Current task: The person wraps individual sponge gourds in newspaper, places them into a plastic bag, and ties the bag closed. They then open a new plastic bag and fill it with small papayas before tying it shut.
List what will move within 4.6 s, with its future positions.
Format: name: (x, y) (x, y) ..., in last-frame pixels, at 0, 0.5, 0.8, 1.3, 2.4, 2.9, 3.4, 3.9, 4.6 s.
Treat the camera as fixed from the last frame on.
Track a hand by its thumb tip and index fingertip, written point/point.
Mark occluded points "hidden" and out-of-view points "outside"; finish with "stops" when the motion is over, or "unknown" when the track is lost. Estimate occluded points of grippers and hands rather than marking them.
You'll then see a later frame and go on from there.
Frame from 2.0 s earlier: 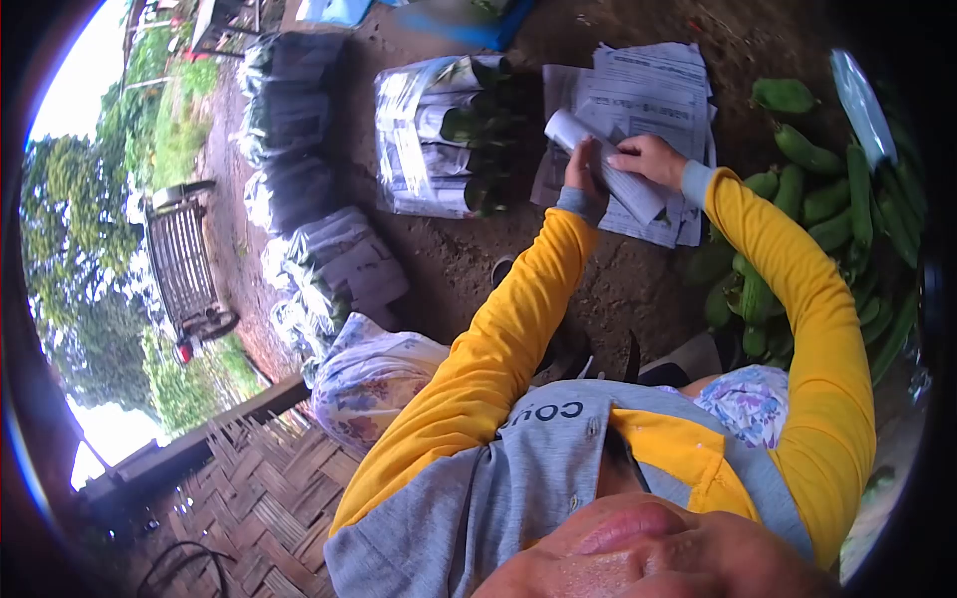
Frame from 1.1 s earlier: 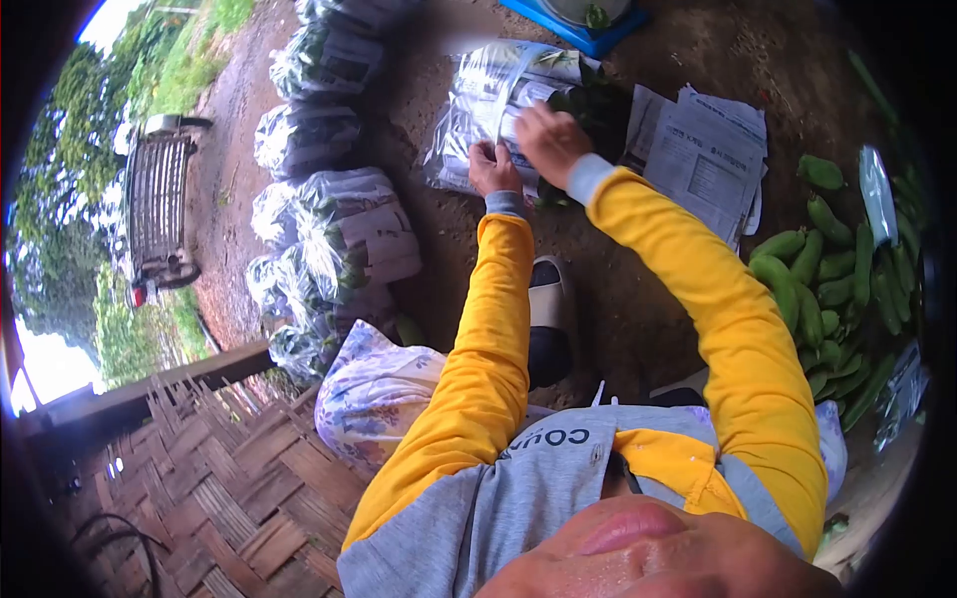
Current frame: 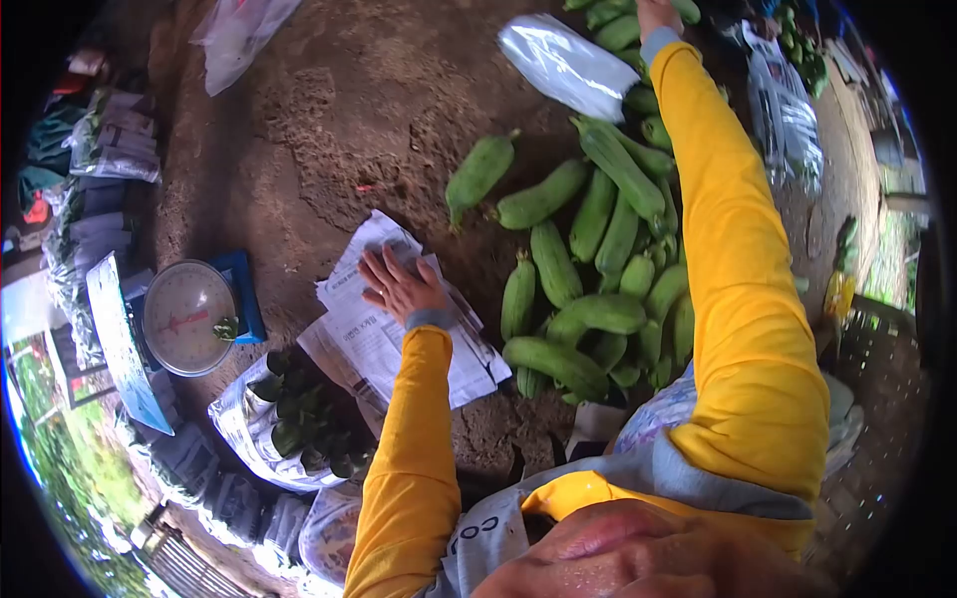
green sponge gourd: hidden hidden hidden (443, 131) (405, 397) (405, 397) (402, 377) (400, 410) (396, 410)
newspaper sheet: (407, 341) (407, 341) (407, 341) (407, 341) (407, 341) (407, 341) (409, 356) (395, 358) (405, 373)
left hand: (421, 259)/(383, 246) (417, 260)/(380, 244) (418, 262)/(381, 244) (419, 282)/(387, 257) (430, 416)/(427, 409) (434, 423)/(428, 415) (421, 421)/(421, 418) (393, 389)/(386, 380) (366, 400)/(373, 384)
right hand: outside outside outside (496, 25)/(512, 39) (469, 400)/(466, 397) (455, 406)/(463, 398) (443, 374)/(426, 346) (420, 425)/(416, 424) (393, 411)/(379, 385)

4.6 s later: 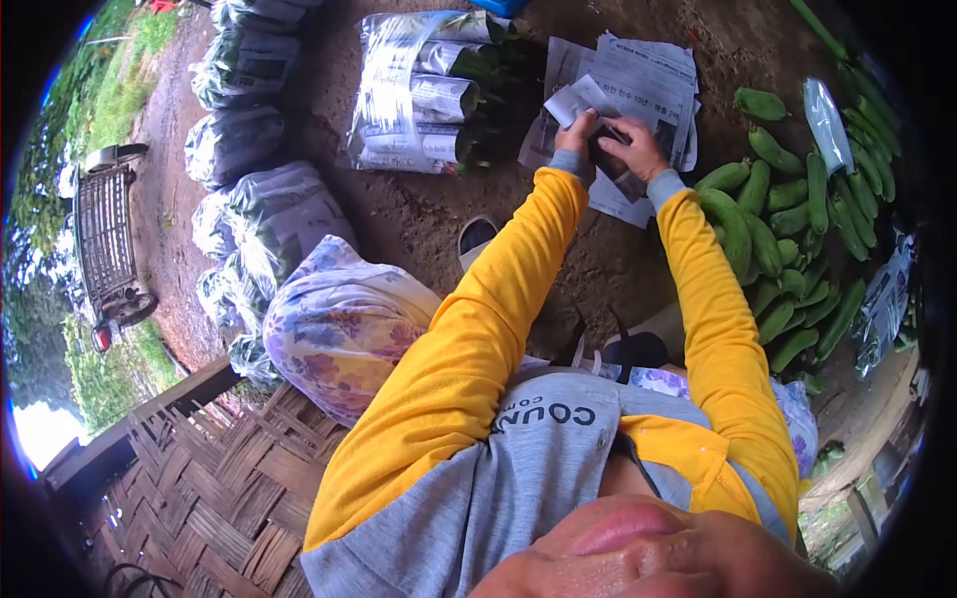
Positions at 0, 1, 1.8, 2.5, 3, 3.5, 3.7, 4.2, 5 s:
green sponge gourd: (601, 142) (456, 150) (447, 146) hidden hidden hidden hidden hidden hidden
newspaper sheet: (601, 142) (480, 142) (471, 143) hidden hidden hidden hidden hidden hidden
left hand: (587, 111)/(592, 114) (411, 126)/(400, 123) (397, 155)/(390, 152) (405, 160)/(397, 161) (643, 104)/(663, 82) (695, 77)/(677, 51) stops
right hand: (602, 139)/(607, 115) (476, 159)/(475, 128) (489, 182)/(493, 132) (436, 155)/(462, 147) (761, 147)/(762, 127) (836, 170)/(831, 166) (848, 148)/(847, 144) (873, 154)/(878, 142) (908, 234)/(907, 231)

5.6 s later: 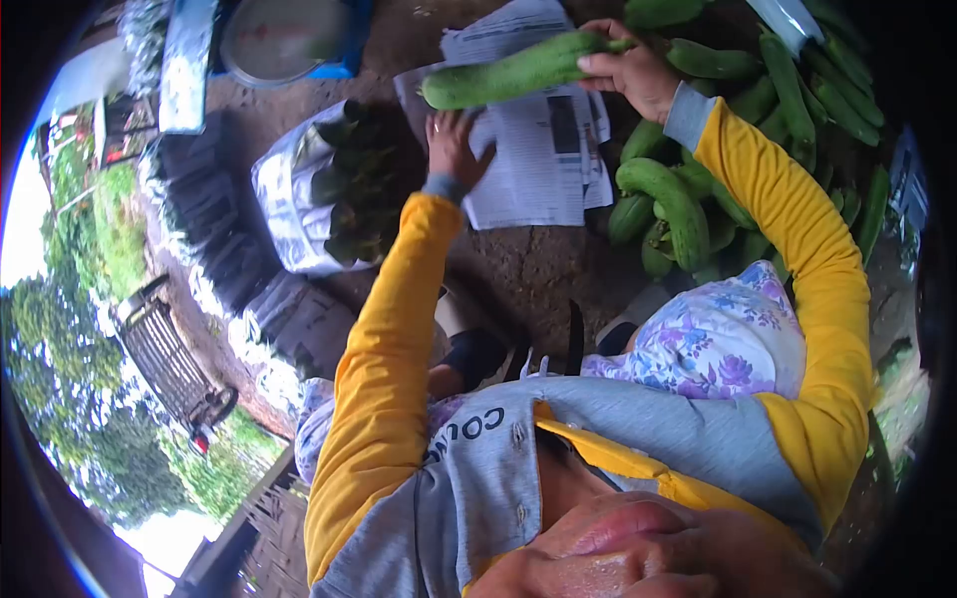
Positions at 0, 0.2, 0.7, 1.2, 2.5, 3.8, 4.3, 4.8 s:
long green sponge gourd: (516, 72) (490, 121) (498, 138) (506, 145) (510, 148) (500, 160) (514, 149) (485, 147)
newspaper sheet with dark photos: (523, 147) (523, 147) (523, 147) (523, 147) (523, 147) (511, 138) (515, 128) (502, 121)
left hand: (493, 145)/(481, 109) (497, 225)/(497, 182) (494, 241)/(492, 207) (499, 230)/(493, 203) (478, 222)/(467, 209) (466, 189)/(460, 179) (467, 185)/(465, 175) (464, 142)/(461, 133)
right hand: (584, 59)/(578, 35) (545, 122)/(530, 84) (580, 140)/(557, 113) (581, 147)/(564, 123) (583, 163)/(565, 137) (526, 187)/(547, 168) (558, 160)/(552, 131) (509, 173)/(499, 163)

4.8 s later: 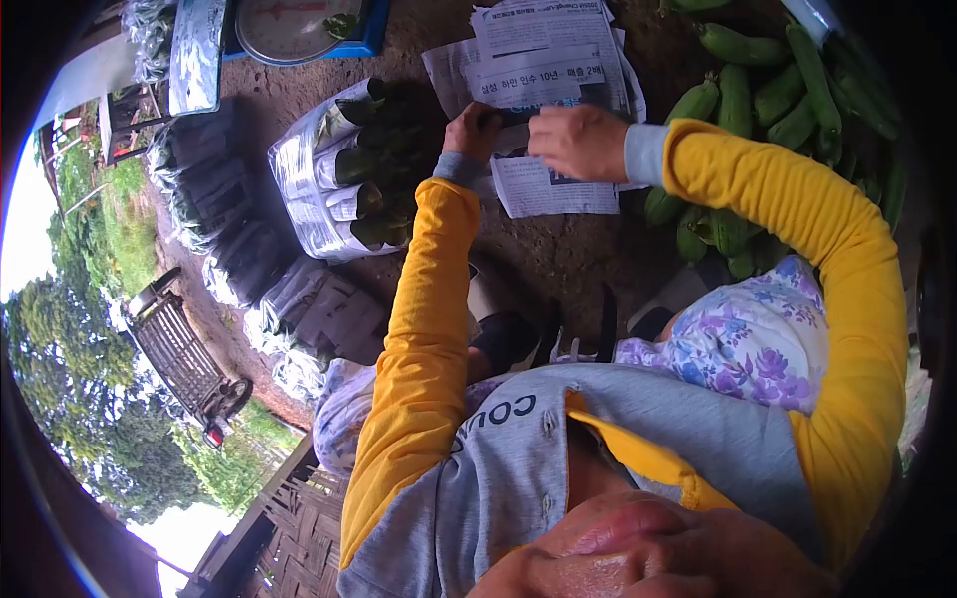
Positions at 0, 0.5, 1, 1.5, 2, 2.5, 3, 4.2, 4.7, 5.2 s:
long green sponge gourd: (523, 124) (526, 112) (486, 174) (296, 199) (216, 340) (395, 238) (646, 210) (609, 151) (496, 167) (343, 126)
newspaper sheet with dark photos: (538, 99) (525, 100) (485, 175) (300, 187) (218, 314) (415, 185) (649, 187) (611, 141) (501, 159) (345, 123)
clear plastic bag of wrapped gourds: (338, 172) (338, 172) (338, 172) (338, 172) (338, 172) (338, 172) (338, 172) (338, 172) (367, 164) (373, 168)
left hand: (498, 120)/(495, 111) (431, 128)/(453, 138) (433, 153)/(451, 142) (223, 153)/(238, 147) (70, 386)/(70, 346) (500, 464)/(442, 329) (498, 386)/(458, 248) (390, 271)/(366, 200) (293, 177)/(291, 179) (303, 143)/(301, 138)
right hand: (552, 151)/(542, 140) (530, 128)/(519, 97) (473, 159)/(479, 132) (293, 259)/(286, 196) (170, 338)/(195, 295) (421, 359)/(456, 149) (663, 299)/(693, 170) (623, 215)/(647, 125) (564, 221)/(552, 145) (366, 141)/(353, 103)

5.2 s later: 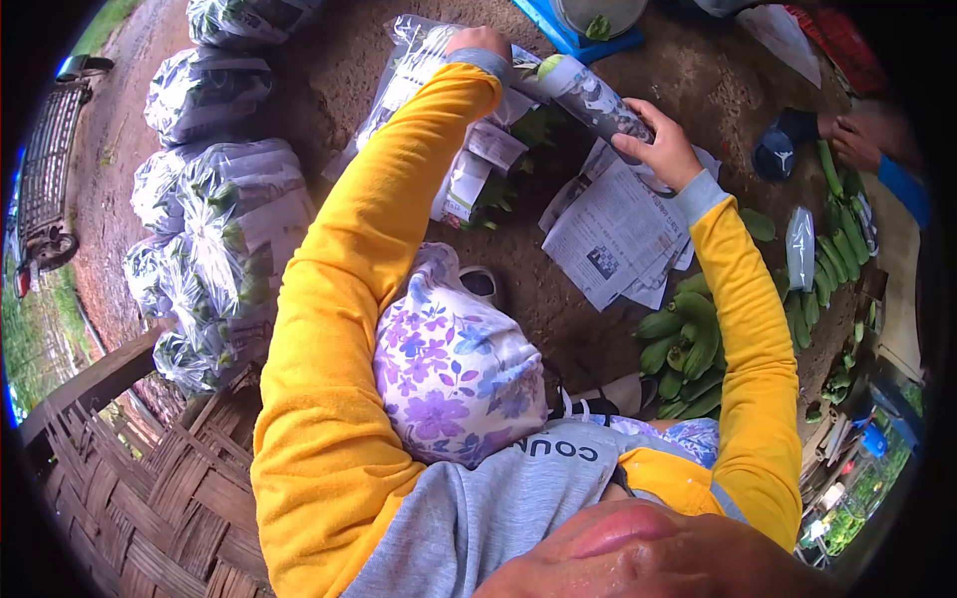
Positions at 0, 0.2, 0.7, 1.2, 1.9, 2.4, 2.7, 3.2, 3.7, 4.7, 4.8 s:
long green sponge gourd: (598, 105) (575, 96) (552, 94) (489, 75) (554, 88) (543, 85) (541, 87) (544, 80) (526, 84) (546, 191) (548, 198)
newspaper sheet with dark photos: (598, 105) (575, 96) (552, 94) (489, 75) (554, 88) (543, 85) (541, 87) (544, 80) (526, 84) (546, 191) (548, 198)
clear plastic bag of wrapped gourds: (456, 127) (454, 126) (445, 124) (435, 143) (416, 132) (440, 147) (412, 122) (432, 129) (443, 127) (461, 139) (456, 145)
left hand: (501, 55)/(491, 48) (501, 57)/(483, 47) (505, 45)/(501, 36) (426, 82)/(395, 80) (497, 88)/(474, 88) (473, 57)/(472, 76) (483, 64)/(480, 50) (478, 53)/(475, 46) (451, 77)/(432, 80) (527, 132)/(522, 125) (533, 137)/(532, 127)
right hand: (617, 141)/(620, 104) (597, 126)/(597, 90) (578, 128)/(575, 81) (505, 90)/(501, 63) (579, 111)/(577, 78) (582, 121)/(568, 68) (580, 116)/(559, 66) (560, 82)/(541, 64) (557, 96)/(538, 82) (563, 244)/(579, 189) (557, 246)/(574, 190)

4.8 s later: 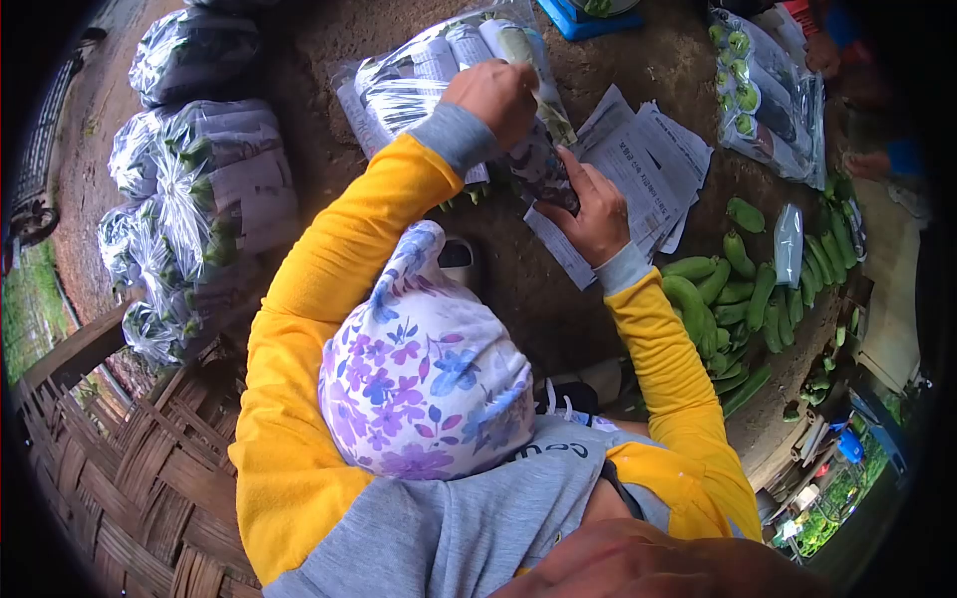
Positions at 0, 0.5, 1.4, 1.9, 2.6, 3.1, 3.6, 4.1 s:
long green sponge gourd: (535, 157) (544, 180) (529, 128) (537, 106) (518, 44) (494, 30) (489, 82) (496, 105)
newspaper sheet with dark photos: (535, 157) (544, 180) (529, 128) (537, 106) (518, 44) (494, 30) (494, 88) (496, 105)
clear plastic bag of wrapped gourds: (441, 93) (442, 100) (433, 92) (426, 81) (437, 79) (423, 98) (449, 110) (405, 106)
left hand: (523, 92)/(523, 83) (530, 133)/(526, 122) (509, 91)/(507, 70) (507, 69)/(503, 49) outside (365, 4)/(386, 9) outside/(418, 0) (467, 86)/(449, 75)
right hand: (542, 209)/(564, 150) (528, 199)/(553, 156) (528, 107)/(529, 99) (540, 174)/(563, 141) (558, 91)/(564, 56) (545, 73)/(548, 30) (521, 165)/(552, 120) (522, 168)/(545, 114)

